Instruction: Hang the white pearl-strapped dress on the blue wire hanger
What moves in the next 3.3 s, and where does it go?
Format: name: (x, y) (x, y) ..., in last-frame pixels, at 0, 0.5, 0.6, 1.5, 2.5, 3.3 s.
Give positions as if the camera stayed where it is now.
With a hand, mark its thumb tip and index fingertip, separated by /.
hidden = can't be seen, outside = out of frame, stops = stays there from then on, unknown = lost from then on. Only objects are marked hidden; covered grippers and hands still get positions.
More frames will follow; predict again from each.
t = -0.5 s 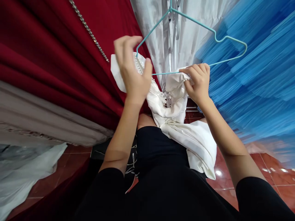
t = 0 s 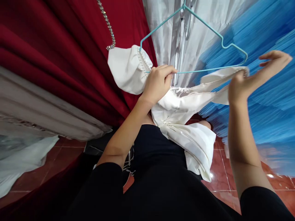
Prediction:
blue wire hanger: (184, 45) (184, 46) (183, 47) (179, 46) (179, 48) (177, 46)
left hand: (169, 75)/(178, 76) (168, 76)/(177, 77) (169, 76)/(177, 78) (135, 49)/(138, 43) (168, 76)/(173, 72) (164, 76)/(172, 72)
right hand: (240, 73)/(252, 63) (236, 46)/(244, 35) (228, 45)/(231, 36) (181, 70)/(180, 74) (187, 74)/(181, 71) (227, 65)/(224, 68)

